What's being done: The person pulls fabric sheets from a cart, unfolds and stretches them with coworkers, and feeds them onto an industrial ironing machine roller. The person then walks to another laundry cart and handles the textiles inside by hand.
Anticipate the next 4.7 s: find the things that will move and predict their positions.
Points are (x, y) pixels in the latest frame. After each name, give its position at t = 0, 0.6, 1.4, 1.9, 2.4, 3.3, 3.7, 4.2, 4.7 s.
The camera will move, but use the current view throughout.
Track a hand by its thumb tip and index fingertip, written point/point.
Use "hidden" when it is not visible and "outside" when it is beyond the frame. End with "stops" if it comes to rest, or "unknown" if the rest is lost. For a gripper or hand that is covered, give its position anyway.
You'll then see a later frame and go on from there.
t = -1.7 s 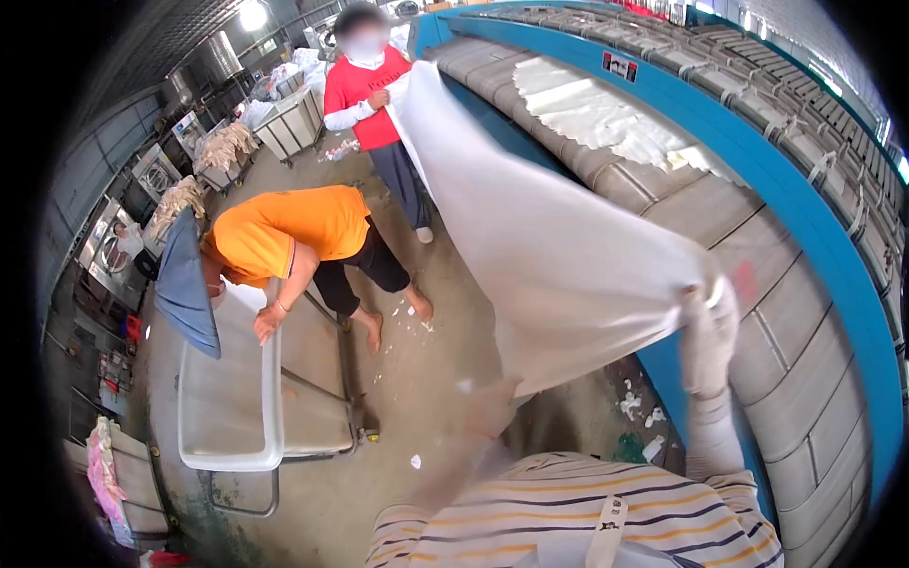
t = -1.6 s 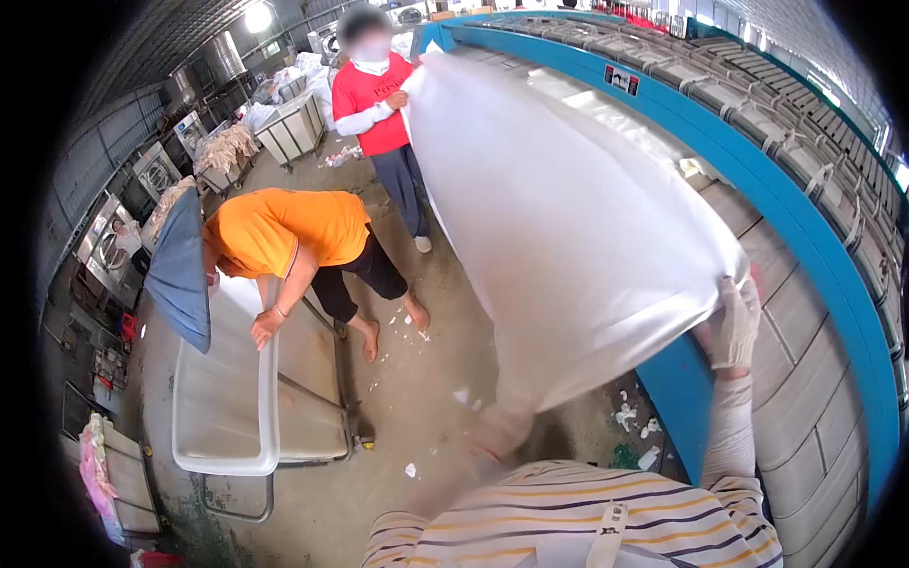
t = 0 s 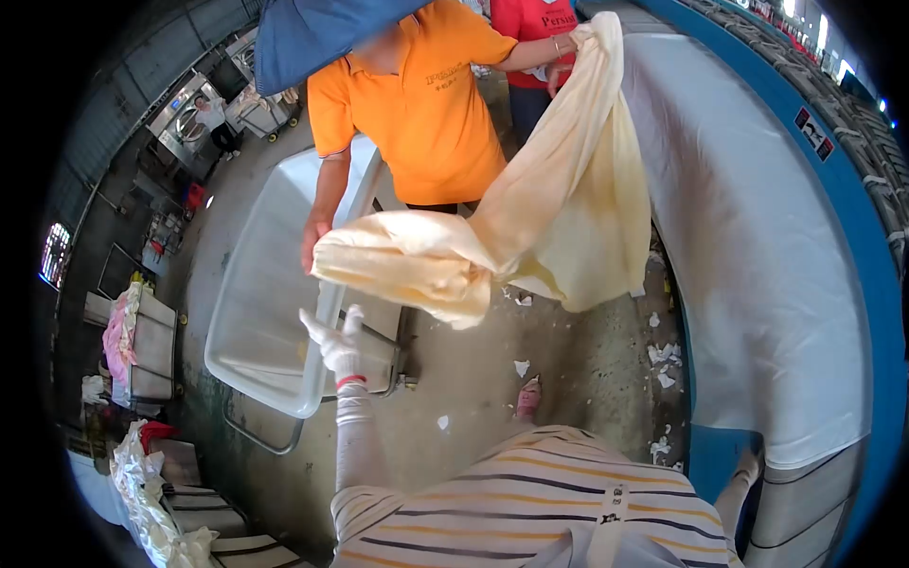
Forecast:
cream fabric sheet: (518, 213) (569, 279) (664, 413) (581, 429) (479, 432) (747, 478) (760, 462) (775, 490) (742, 390)
left hand: (353, 311)/(301, 312) (505, 338)/(506, 321) (551, 467)/(553, 470) (437, 526)/(445, 514) (326, 502)/(323, 487) outside/(583, 556) (619, 562)/(623, 551) outside (488, 397)/(444, 376)
right hand: (748, 442)/(758, 440) (619, 372)/(627, 367) (674, 517)/(680, 495) (669, 464)/(680, 452) (588, 453)/(581, 448) unknown

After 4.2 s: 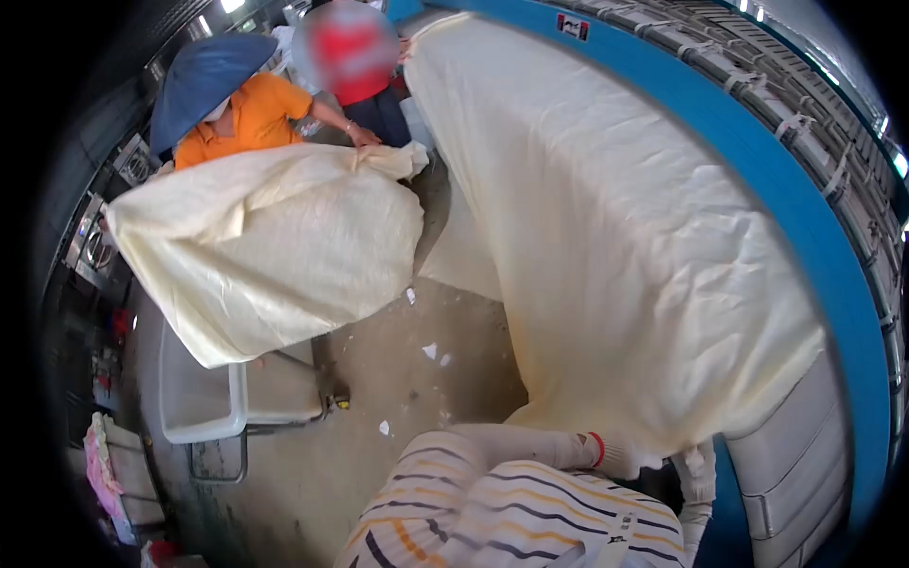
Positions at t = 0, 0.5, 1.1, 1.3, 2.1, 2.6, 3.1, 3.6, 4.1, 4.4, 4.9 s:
cream fabric sheet: (625, 256) (578, 232) (511, 174) (511, 174) (511, 174) (511, 174) hidden hidden hidden hidden hidden
cream fabric sheet: (277, 248) (277, 248) (313, 194) (331, 197) (458, 214) (472, 244) (417, 237) (470, 189) (558, 184) (558, 191) (565, 173)
left hand: (643, 466)/(647, 458) (329, 304)/(296, 301) (313, 281)/(313, 288) (352, 268)/(361, 272) (417, 215)/(395, 188) (439, 319)/(441, 309) (509, 370)/(508, 357) (507, 314)/(500, 296) (591, 377)/(594, 376) (454, 335)/(451, 327) (222, 298)/(190, 309)
right hand: (684, 445)/(693, 427) (678, 444)/(681, 445) (627, 462)/(632, 459) (536, 371)/(547, 364) (512, 244)/(499, 241) (542, 239)/(525, 240) (483, 352)/(473, 302) (549, 252)/(572, 213) (753, 230)/(753, 221) (748, 221)/(748, 220) (690, 196)/(700, 171)

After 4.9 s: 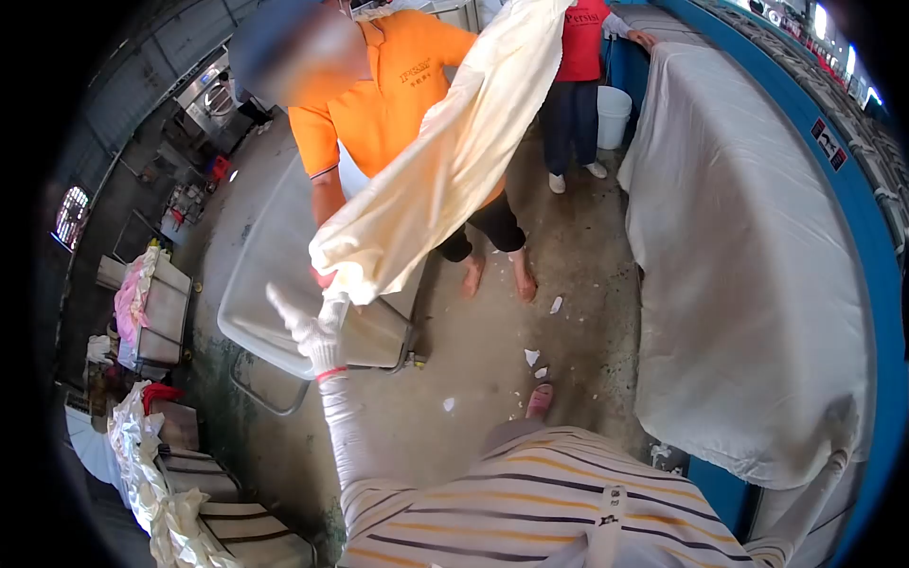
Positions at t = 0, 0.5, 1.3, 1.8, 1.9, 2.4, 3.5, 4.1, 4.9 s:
cream fabric sheet: (739, 263) (779, 282) (779, 282) (779, 282) (779, 282) hidden hidden hidden hidden
cream fabric sheet: (440, 163) (537, 214) (690, 336) (700, 281) (678, 252) (675, 203) (820, 317) (722, 274) (584, 126)
left hand: (346, 289)/(294, 282) (596, 347)/(602, 332) (618, 301)/(632, 297) (640, 408)/(651, 400) (641, 433)/(649, 424) (650, 448)/(648, 442) (751, 541)/(764, 540) (412, 473)/(411, 477) (384, 423)/(384, 426)
right hand: (834, 404)/(854, 385) (602, 344)/(622, 297) (678, 466)/(677, 461) (705, 430)/(728, 392) (701, 394)/(708, 374) (699, 414)/(698, 391) (811, 420)/(833, 385) (779, 364)/(801, 322) (443, 328)/(441, 324)

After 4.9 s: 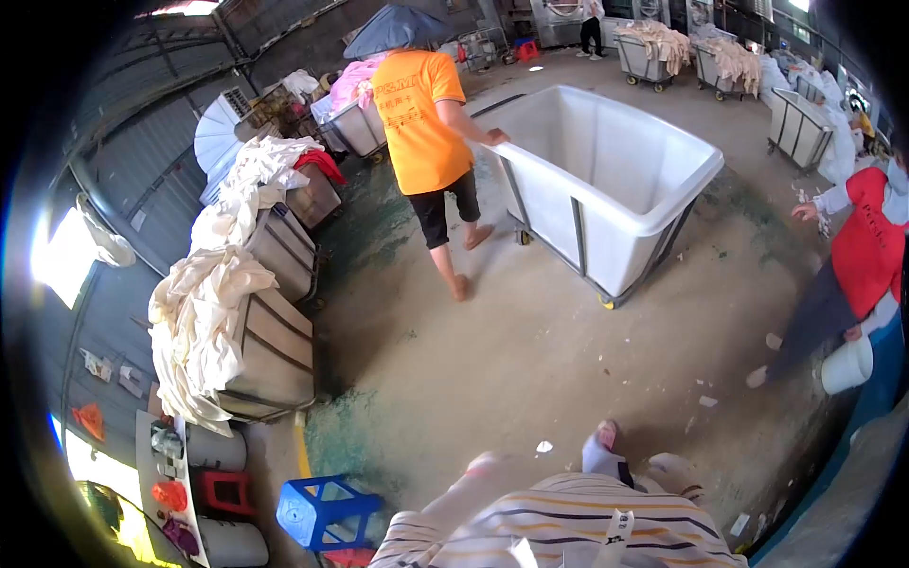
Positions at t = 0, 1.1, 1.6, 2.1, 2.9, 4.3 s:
left hand: (515, 463)/(508, 457) (409, 323)/(411, 329) (369, 248)/(368, 255) (305, 148)/(315, 150) (304, 109)/(302, 111) (321, 134)/(322, 139)
right hand: (650, 470)/(650, 462) (530, 269)/(536, 271) (462, 208)/(462, 209) (327, 79)/(318, 86) (345, 80)/(344, 81) (365, 94)/(371, 96)

